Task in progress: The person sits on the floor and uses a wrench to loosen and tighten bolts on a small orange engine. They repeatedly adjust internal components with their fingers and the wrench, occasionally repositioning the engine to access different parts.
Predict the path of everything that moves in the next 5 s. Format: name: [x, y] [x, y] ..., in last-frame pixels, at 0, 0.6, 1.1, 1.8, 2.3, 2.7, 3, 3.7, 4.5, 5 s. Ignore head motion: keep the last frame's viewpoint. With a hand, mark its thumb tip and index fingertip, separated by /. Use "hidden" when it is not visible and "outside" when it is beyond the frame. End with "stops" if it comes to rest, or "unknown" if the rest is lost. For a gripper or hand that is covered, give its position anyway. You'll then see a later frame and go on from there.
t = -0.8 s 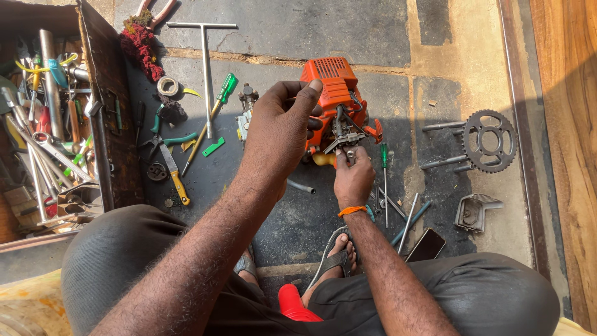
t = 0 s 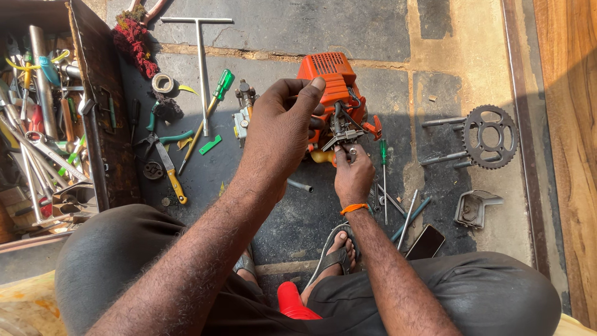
silver ring wrench: [353, 155] [346, 157] [354, 156] [352, 158] [352, 154] [343, 156] [344, 157] [346, 156] [340, 179] [363, 180]
left hand: [319, 83]/[314, 91] [318, 85]/[314, 92] [319, 82]/[317, 90] [322, 85]/[318, 92] [325, 83]/[324, 92] [320, 88]/[317, 96] [319, 88]/[315, 95] [330, 99]/[325, 107] [338, 96]/[332, 103] [326, 108]/[318, 114]
right hand: [339, 149]/[340, 153] [337, 149]/[343, 152] [342, 147]/[341, 152] [339, 149]/[341, 152] [340, 146]/[335, 154] [337, 149]/[343, 150] [338, 151]/[339, 153] [335, 149]/[340, 150] [338, 146]/[335, 151] [373, 157]/[354, 156]

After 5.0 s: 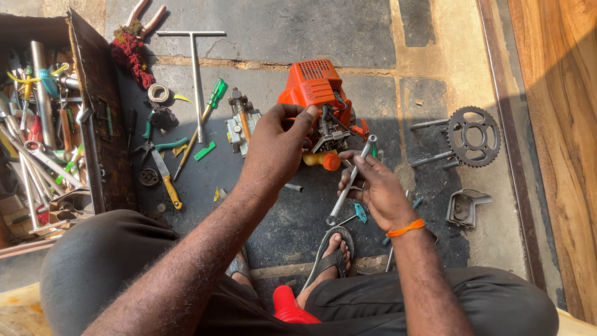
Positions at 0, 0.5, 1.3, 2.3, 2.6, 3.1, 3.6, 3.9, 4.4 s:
silver ring wrench: [352, 180] [366, 165] [373, 144] [308, 171] [307, 175] [371, 159] [374, 151] [375, 151] [349, 159]
left hand: [312, 110]/[306, 117] [314, 112]/[308, 119] [319, 118]/[310, 123] [322, 114]/[313, 120] [319, 116]/[310, 120] [321, 118]/[312, 123] [322, 120]/[312, 125] [311, 155]/[290, 146] [281, 161]/[280, 155]
right hand: [361, 158]/[343, 158] [340, 161]/[342, 155] [342, 152]/[348, 145] [323, 160]/[312, 159] [324, 164]/[312, 165] [341, 158]/[341, 151] [341, 158]/[343, 149] [341, 155]/[348, 148] [338, 161]/[344, 160]

